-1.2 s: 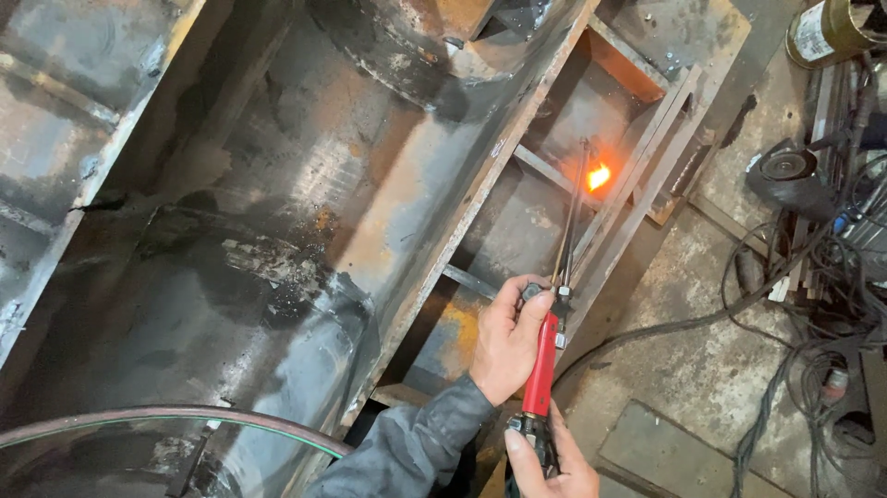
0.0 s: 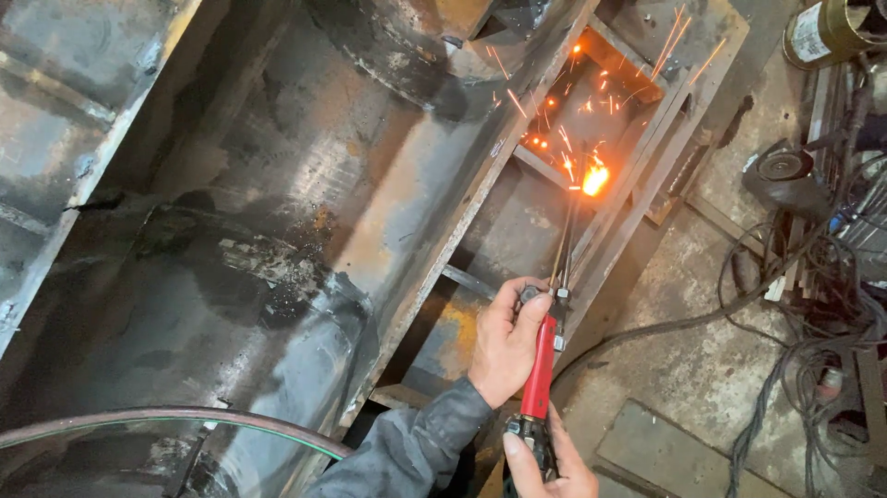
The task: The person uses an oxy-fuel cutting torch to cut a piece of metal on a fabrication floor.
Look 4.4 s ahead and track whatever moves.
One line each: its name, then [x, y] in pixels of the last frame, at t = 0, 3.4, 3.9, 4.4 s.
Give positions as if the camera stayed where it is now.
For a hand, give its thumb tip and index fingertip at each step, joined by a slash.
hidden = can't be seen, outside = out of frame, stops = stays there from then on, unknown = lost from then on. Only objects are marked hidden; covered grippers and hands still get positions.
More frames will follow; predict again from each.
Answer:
red-handled oxy-fuel cutting torch: [556, 307] hidden hidden [551, 289]

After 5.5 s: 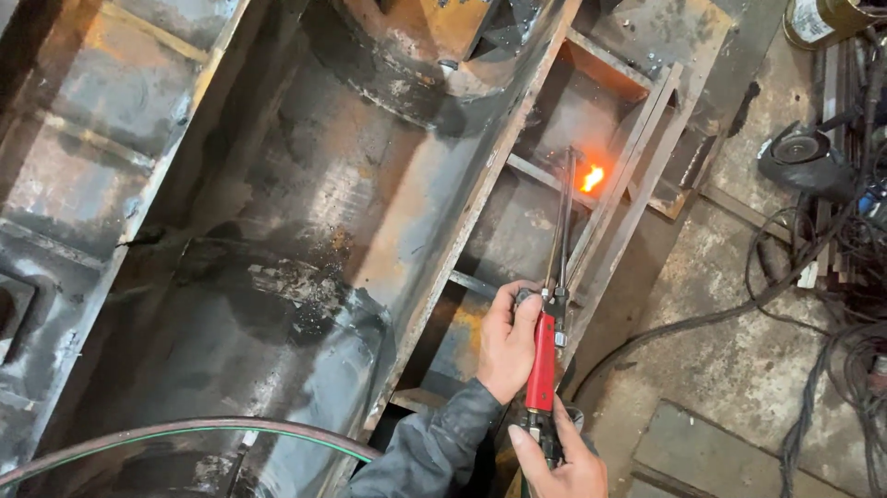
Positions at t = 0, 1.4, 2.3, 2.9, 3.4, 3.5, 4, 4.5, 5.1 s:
left hand: [534, 299]/[541, 292] [546, 302]/[545, 296] [549, 297]/[548, 291] [548, 295]/[548, 286] [546, 295]/[548, 266] stops
right hand: [517, 436]/[551, 393] [530, 442]/[561, 403] [537, 440]/[564, 400] [538, 437]/[563, 399] stops

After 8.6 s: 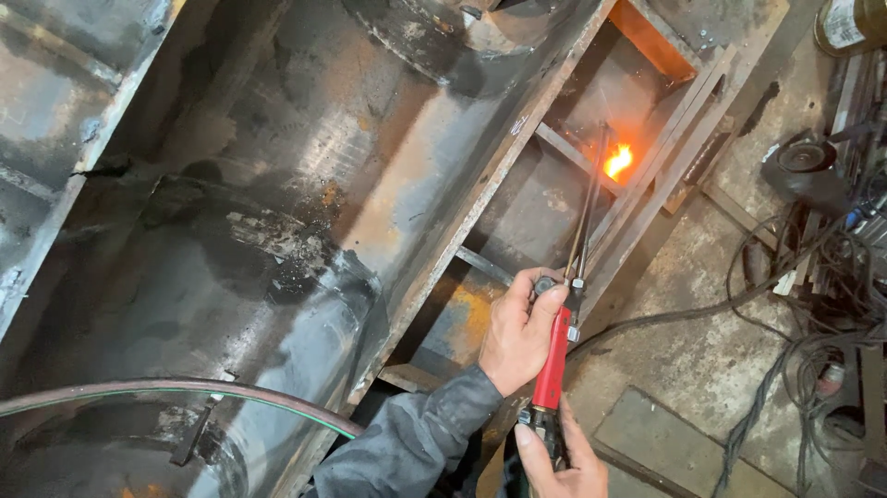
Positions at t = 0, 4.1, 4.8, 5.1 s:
red-handled oxy-fuel cutting torch: [570, 297] [470, 375] [461, 412] [453, 409]
right hand: [524, 433]/[553, 395] [448, 473]/[418, 474] [415, 469]/[385, 483] [416, 468]/[384, 487]

